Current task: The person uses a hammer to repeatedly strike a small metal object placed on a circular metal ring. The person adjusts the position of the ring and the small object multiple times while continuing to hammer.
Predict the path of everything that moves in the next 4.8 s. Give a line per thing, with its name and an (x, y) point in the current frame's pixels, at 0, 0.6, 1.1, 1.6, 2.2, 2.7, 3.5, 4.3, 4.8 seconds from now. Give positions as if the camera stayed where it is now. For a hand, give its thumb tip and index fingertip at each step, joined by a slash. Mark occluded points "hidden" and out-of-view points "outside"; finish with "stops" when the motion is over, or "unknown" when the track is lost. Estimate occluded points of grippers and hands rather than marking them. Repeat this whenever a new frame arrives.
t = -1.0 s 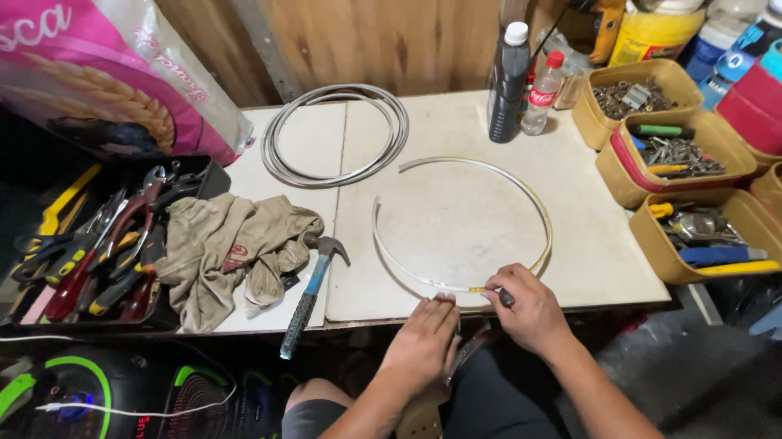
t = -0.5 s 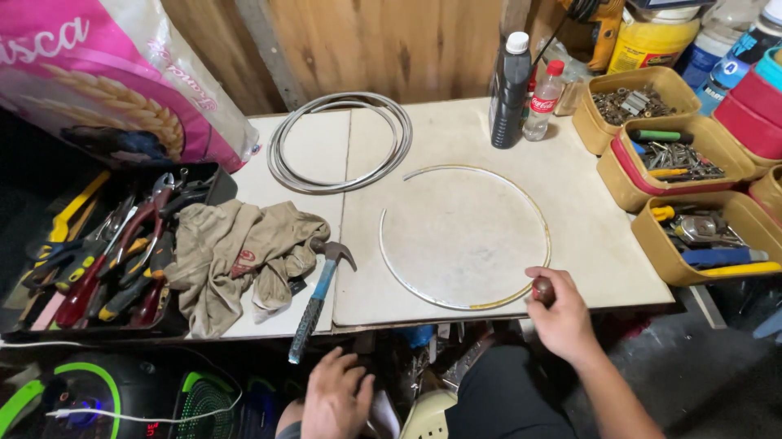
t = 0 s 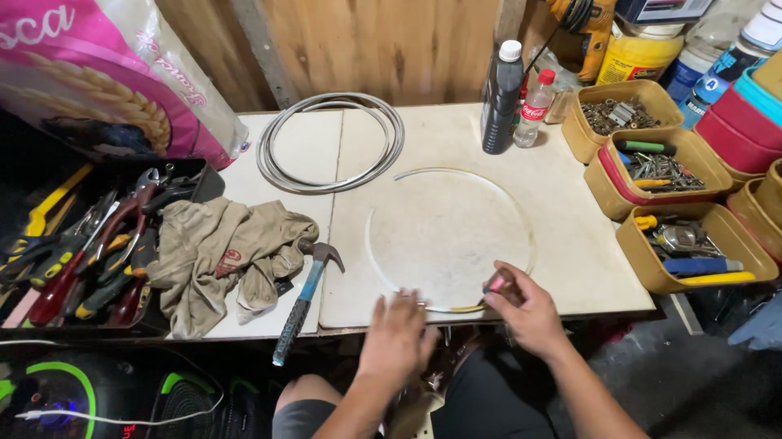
claw hammer with blue handle: (307, 294) (314, 298) (376, 330) (390, 344) (391, 347) (390, 346) (402, 317) (424, 287) (391, 318)
open silver and gold metal ring: (451, 239) (436, 237) (436, 237) (436, 234) (445, 221) (448, 220) (449, 220) (449, 222) (451, 230)
red-handled screwdriver punch: (500, 284) (444, 290) (464, 288) (457, 272) (459, 265) (463, 266) (458, 268) (457, 272) (457, 281)
left hand: (437, 332)/(427, 302) (311, 326)/(305, 293) (385, 353)/(373, 330) (396, 371)/(387, 345) (395, 373)/(389, 348) (394, 372)/(386, 349) (406, 337)/(401, 302) (426, 318)/(422, 279) (391, 345)/(385, 310)
right hand: (489, 297)/(495, 266) (434, 298)/(443, 267) (455, 299)/(460, 275) (452, 283)/(452, 260) (455, 273)/(457, 255) (464, 273)/(461, 252) (463, 280)/(454, 271) (457, 281)/(450, 274) (451, 292)/(451, 284)

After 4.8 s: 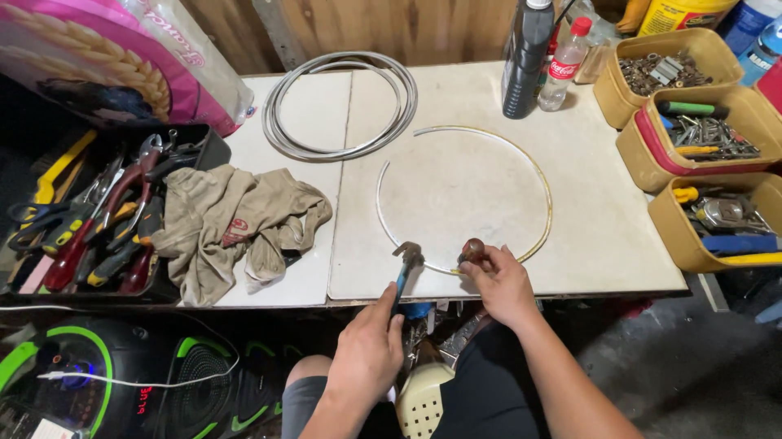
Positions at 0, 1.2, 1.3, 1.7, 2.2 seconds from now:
claw hammer with blue handle: (398, 291) (402, 286) (401, 287) (402, 286) (433, 271)
left hand: (399, 319)/(393, 283) (404, 310)/(398, 275) (403, 311)/(398, 275) (404, 310)/(398, 277) (430, 310)/(430, 264)

